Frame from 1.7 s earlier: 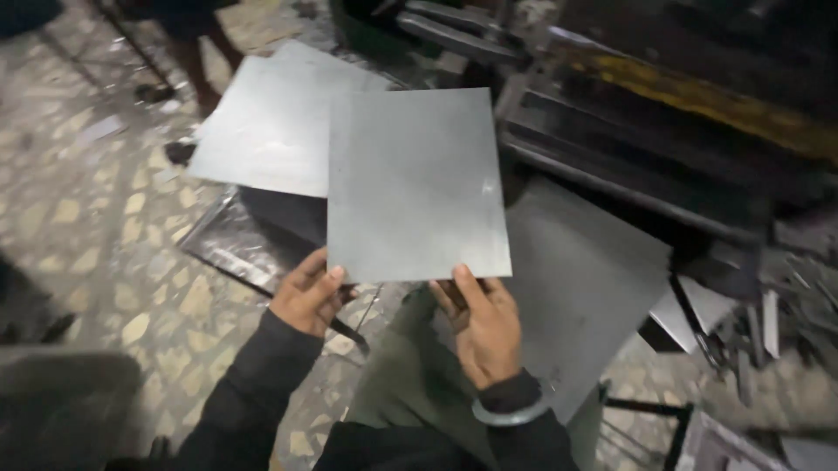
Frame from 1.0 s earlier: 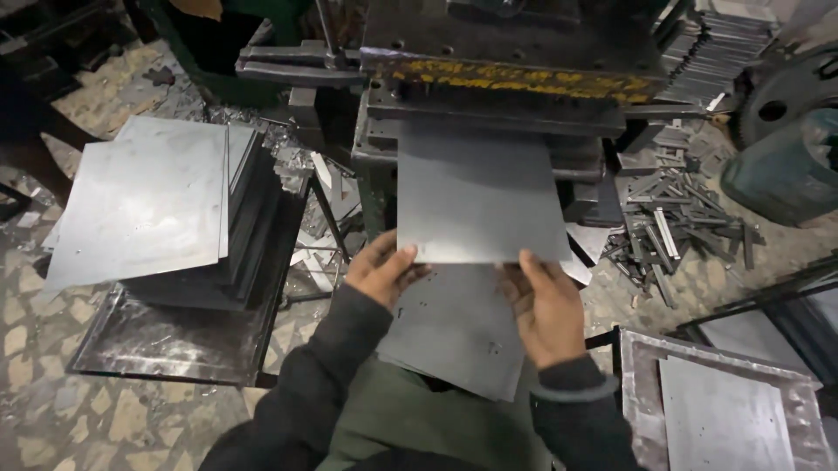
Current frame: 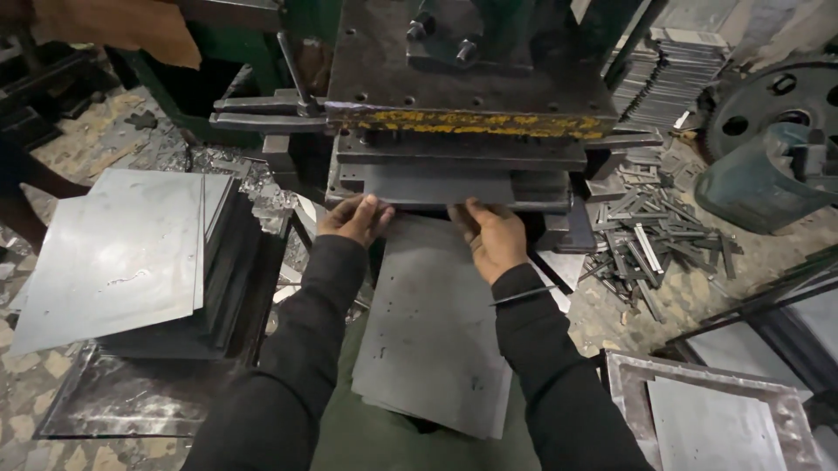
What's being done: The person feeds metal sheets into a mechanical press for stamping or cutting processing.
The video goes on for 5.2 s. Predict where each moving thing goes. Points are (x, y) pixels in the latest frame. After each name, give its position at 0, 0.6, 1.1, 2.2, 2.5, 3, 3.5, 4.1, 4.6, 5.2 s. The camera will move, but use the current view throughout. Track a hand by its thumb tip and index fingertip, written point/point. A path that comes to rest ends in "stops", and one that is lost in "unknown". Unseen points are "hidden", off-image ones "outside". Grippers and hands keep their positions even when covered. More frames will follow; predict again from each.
grey metal sheet: (439, 184) (444, 186) (447, 185) (437, 317) (430, 334) stops
grey metal sheet: (115, 264) (115, 264) (115, 264) (115, 264) (115, 264) (116, 274) (117, 284) (435, 247) (436, 195) (438, 188)
left hand: (368, 200)/(371, 199) (378, 199)/(384, 204) (380, 200)/(385, 207) (356, 387)/(364, 395) (343, 346)/(332, 343) unknown
right hand: (474, 201)/(473, 201) (483, 203)/(482, 201) (485, 204)/(485, 202) (471, 405)/(470, 392) (479, 421)/(467, 434) (467, 409)/(453, 420) (447, 411)/(434, 421) (475, 321)/(467, 317) (471, 219)/(469, 215) (476, 205)/(476, 202)

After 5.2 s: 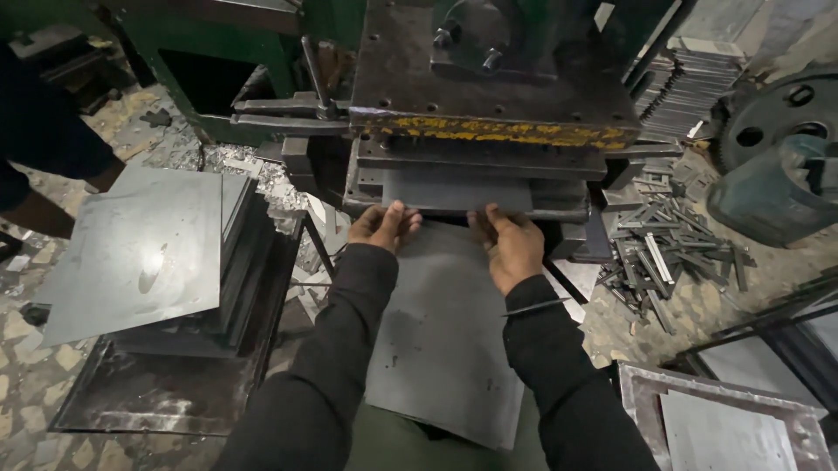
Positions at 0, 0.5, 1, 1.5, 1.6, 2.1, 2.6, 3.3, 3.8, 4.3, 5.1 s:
grey metal sheet: (457, 190) (466, 193) (467, 192) (467, 198) (468, 201) (457, 331) (441, 347) stops
grey metal sheet with oval stain: (138, 259) (138, 259) (138, 259) (138, 259) (138, 259) (138, 259) (138, 259) (111, 268) (309, 284) (445, 235) (452, 189)
left hand: (396, 204)/(399, 210) (404, 210)/(411, 215) (406, 207)/(410, 216) (407, 201)/(411, 205) (407, 203)/(412, 203) (383, 404)/(394, 398) (356, 356)/(341, 358) (35, 364)/(13, 352) (212, 374)/(219, 364) (377, 275)/(383, 269) (391, 201)/(396, 208)
right hand: (495, 208)/(495, 204) (504, 212)/(504, 211) (503, 209)/(505, 206) (506, 207)/(502, 208) (508, 208)/(501, 209) (494, 422)/(494, 416) (482, 430)/(469, 446) (464, 416)/(452, 430) (428, 425)/(415, 415) (499, 292)/(488, 292) (492, 206)/(490, 207)

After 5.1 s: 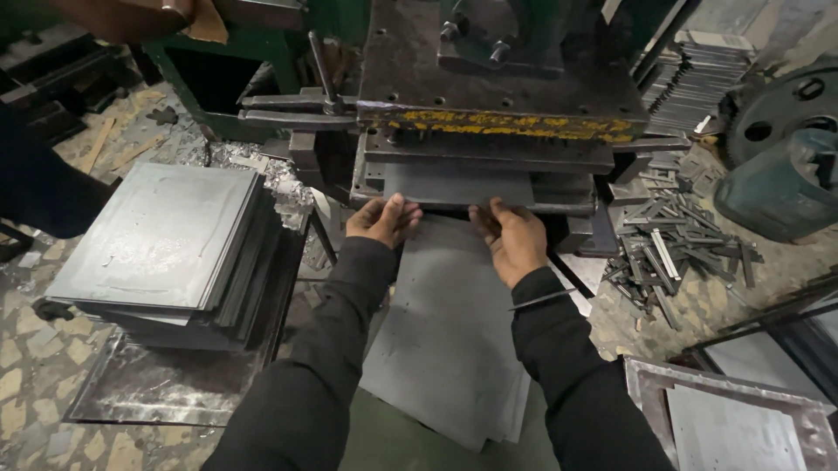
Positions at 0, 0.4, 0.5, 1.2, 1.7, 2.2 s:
grey metal sheet with oval stain: (458, 183) (471, 184) (473, 184) (475, 191) (474, 196) (466, 348)
left hand: (396, 196)/(401, 202) (410, 197)/(415, 203) (411, 197)/(416, 204) (412, 199)/(416, 207) (410, 199)/(412, 200) (390, 427)/(403, 417)
right hand: (498, 201)/(496, 202) (513, 203)/(510, 200) (514, 204)/(511, 203) (515, 203)/(511, 204) (515, 207)/(508, 209) (510, 439)/(500, 436)

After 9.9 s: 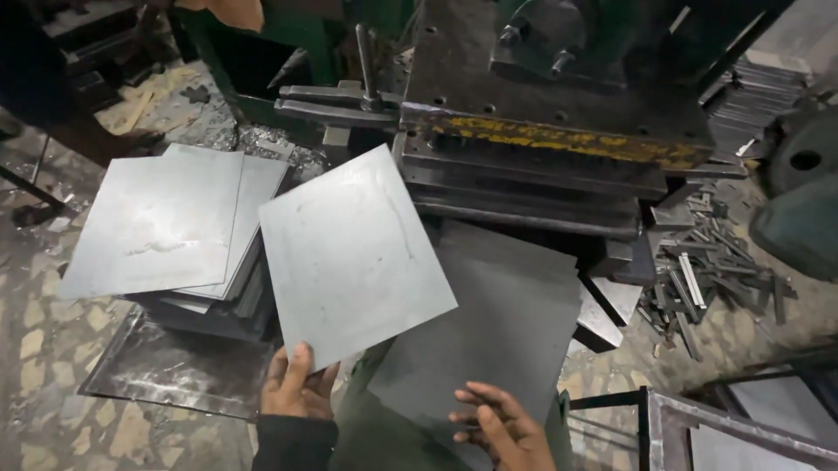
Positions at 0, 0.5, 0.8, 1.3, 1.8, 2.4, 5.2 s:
grey metal sheet: (354, 255) (483, 231) (494, 206) (493, 195) (519, 198) (519, 202) (473, 351)
grey metal sheet: (155, 225) (155, 225) (155, 225) (155, 225) (155, 225) (155, 225) (271, 297)
left hand: (297, 347)/(304, 340) (411, 252)/(414, 253) (433, 221)/(435, 226) (437, 201)/(437, 208) (465, 205)/(466, 213) (468, 208)/(462, 229) (243, 372)/(238, 353)
right hand: (486, 404)/(475, 387) (546, 297)/(531, 298) (549, 245)/(544, 245) (547, 221)/(543, 224) (575, 228)/(573, 229) (575, 227)/(570, 232) unknown

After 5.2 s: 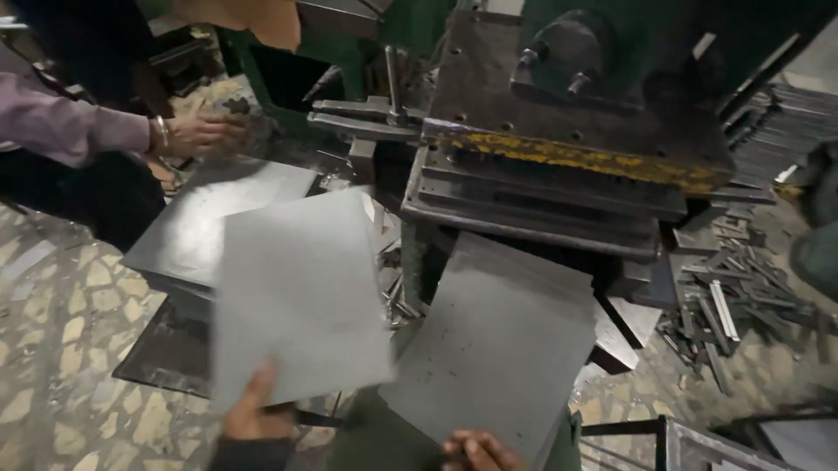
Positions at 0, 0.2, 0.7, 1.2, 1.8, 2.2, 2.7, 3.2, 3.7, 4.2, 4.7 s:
grey metal sheet: (301, 298) (455, 294) (531, 220) (537, 211) (535, 210) (550, 214) (552, 216) (550, 219) (549, 222) (553, 221) (541, 345)
left hand: (270, 370)/(267, 350) (402, 343)/(399, 324) (488, 233)/(487, 244) (477, 216)/(482, 219) (472, 214)/(468, 217) (487, 217)/(487, 224) (491, 221)/(492, 233) (490, 221)/(490, 240) (488, 223)/(495, 229) (471, 304)/(477, 308) (390, 310)/(395, 308)

